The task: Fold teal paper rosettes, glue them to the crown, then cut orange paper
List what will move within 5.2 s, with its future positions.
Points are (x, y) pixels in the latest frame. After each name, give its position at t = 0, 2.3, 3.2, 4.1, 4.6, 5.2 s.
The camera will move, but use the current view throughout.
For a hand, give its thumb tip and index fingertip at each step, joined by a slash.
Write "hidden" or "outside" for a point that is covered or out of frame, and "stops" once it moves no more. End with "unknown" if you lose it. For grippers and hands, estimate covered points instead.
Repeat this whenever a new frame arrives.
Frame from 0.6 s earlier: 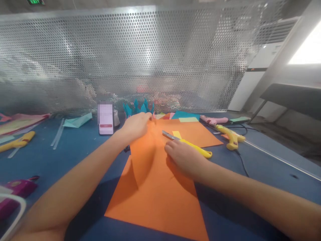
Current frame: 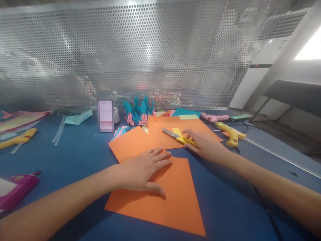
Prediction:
orange paper sheet: (139, 149) (134, 146) (134, 145) (134, 145) (134, 145) (153, 166)
yellow utility knife: (185, 141) hidden (182, 150) (178, 148) (172, 146) (182, 149)
left hand: (165, 194)/(173, 160) (156, 152)/(159, 146) (157, 153)/(156, 142) unknown

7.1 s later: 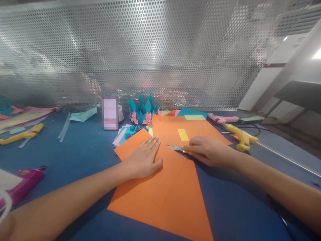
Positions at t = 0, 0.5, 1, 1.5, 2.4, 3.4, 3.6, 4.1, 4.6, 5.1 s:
yellow utility knife: (187, 151) (183, 150) (181, 148) (183, 151) (179, 149) (168, 142) (169, 142) (168, 141) (174, 135) (176, 135)
left hand: (162, 157)/(160, 142) (160, 157)/(158, 141) (159, 157)/(157, 141) (157, 154)/(158, 144) (158, 155)/(156, 142) (158, 155)/(154, 141) (158, 156)/(155, 141) (158, 156)/(155, 141) (157, 156)/(162, 144) (164, 162)/(163, 149)
right hand: (190, 152)/(183, 151) (186, 151)/(179, 149) (184, 150)/(177, 148) (188, 151)/(179, 150) (182, 150)/(175, 149) (168, 144)/(166, 143) (168, 144)/(166, 142) (167, 143)/(164, 140) (175, 138)/(172, 135) (177, 137)/(173, 132)

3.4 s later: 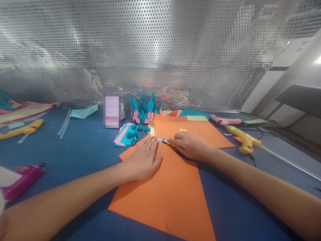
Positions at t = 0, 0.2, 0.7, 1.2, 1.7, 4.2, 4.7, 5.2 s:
orange paper sheet: (160, 177) (162, 178) (161, 178) (159, 180) (162, 181) (167, 203) stops
orange paper sheet: (192, 129) (192, 129) (192, 129) (192, 129) (192, 129) (244, 90) (230, 160) (205, 173)
yellow utility knife: (173, 143) (174, 143) (173, 142) (179, 135) (181, 136) (204, 135) stops
left hand: (163, 156)/(159, 141) (163, 157)/(159, 141) (163, 157)/(159, 141) (162, 157)/(167, 145) (170, 164)/(168, 150) (144, 122)/(157, 130) (133, 117)/(157, 121) (150, 137)/(151, 121)
right hand: (173, 145)/(170, 143) (173, 145)/(170, 143) (172, 144)/(169, 140) (180, 139)/(177, 136) (182, 138)/(178, 133) (219, 108)/(210, 100) (200, 132)/(192, 132) (210, 149)/(199, 139)

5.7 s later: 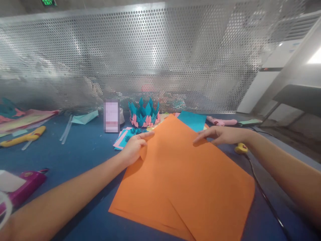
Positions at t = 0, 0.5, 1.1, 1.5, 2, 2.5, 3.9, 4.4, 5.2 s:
orange paper sheet: (193, 174) (180, 156) (165, 138) (167, 142) (167, 143) (167, 142) (165, 155) (165, 158) (165, 157)
left hand: (148, 145)/(154, 133) (149, 134)/(154, 133) (153, 135)/(148, 139) (154, 137)/(146, 132) (154, 137)/(150, 133) (153, 136)/(149, 134) (151, 146)/(150, 139) (151, 148)/(151, 148) (151, 148)/(154, 152)
right hand: (206, 146)/(193, 144) (193, 133)/(194, 138) (180, 124)/(174, 130) (172, 143)/(168, 136) (170, 144)/(167, 134) (170, 143)/(169, 134) (166, 151)/(158, 142) (164, 159)/(155, 151) (164, 159)/(155, 151)

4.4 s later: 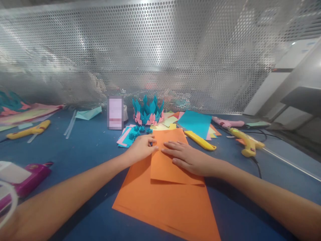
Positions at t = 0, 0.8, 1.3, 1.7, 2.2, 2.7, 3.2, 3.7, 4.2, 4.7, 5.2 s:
left hand: (157, 147)/(157, 147) (157, 147)/(160, 151) (157, 148)/(161, 150) (156, 147)/(161, 149) (156, 146)/(161, 149) (159, 152)/(161, 149) (159, 150)/(161, 151) (160, 151)/(166, 150) (156, 154)/(169, 156) (173, 166)/(170, 158) (171, 163)/(165, 157)
right hand: (172, 160)/(162, 150) (172, 160)/(162, 151) (173, 160)/(162, 151) (173, 161)/(161, 152) (172, 161)/(161, 151) (172, 160)/(161, 151) (170, 162)/(160, 151) (171, 162)/(164, 149) (179, 143)/(179, 140) (185, 145)/(184, 143) (179, 143)/(177, 132)

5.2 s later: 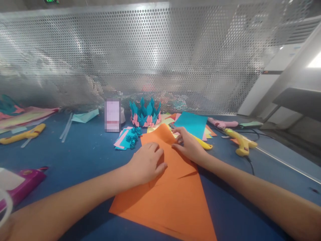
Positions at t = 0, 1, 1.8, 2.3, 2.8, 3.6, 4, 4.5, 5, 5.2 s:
orange paper sheet: (167, 154) (165, 157) (166, 158) (165, 152) (164, 154) (163, 148) (160, 147) (160, 150) stops
yellow utility knife: (197, 140) (197, 140) (197, 140) (197, 140) (197, 140) (193, 135) (196, 135) (212, 153) stops
left hand: (167, 163)/(161, 158) (176, 147)/(176, 147) (177, 151)/(174, 134) (175, 146)/(169, 128) (176, 143)/(166, 136) (188, 163)/(186, 148) (175, 150)/(178, 145) (170, 143)/(175, 143) stops
right hand: (175, 143)/(173, 133) (193, 170)/(196, 167) (194, 170)/(197, 168) (195, 169)/(199, 166) (180, 163)/(171, 151) (193, 140)/(189, 134) (201, 143)/(190, 132) (215, 162)/(205, 157) stops

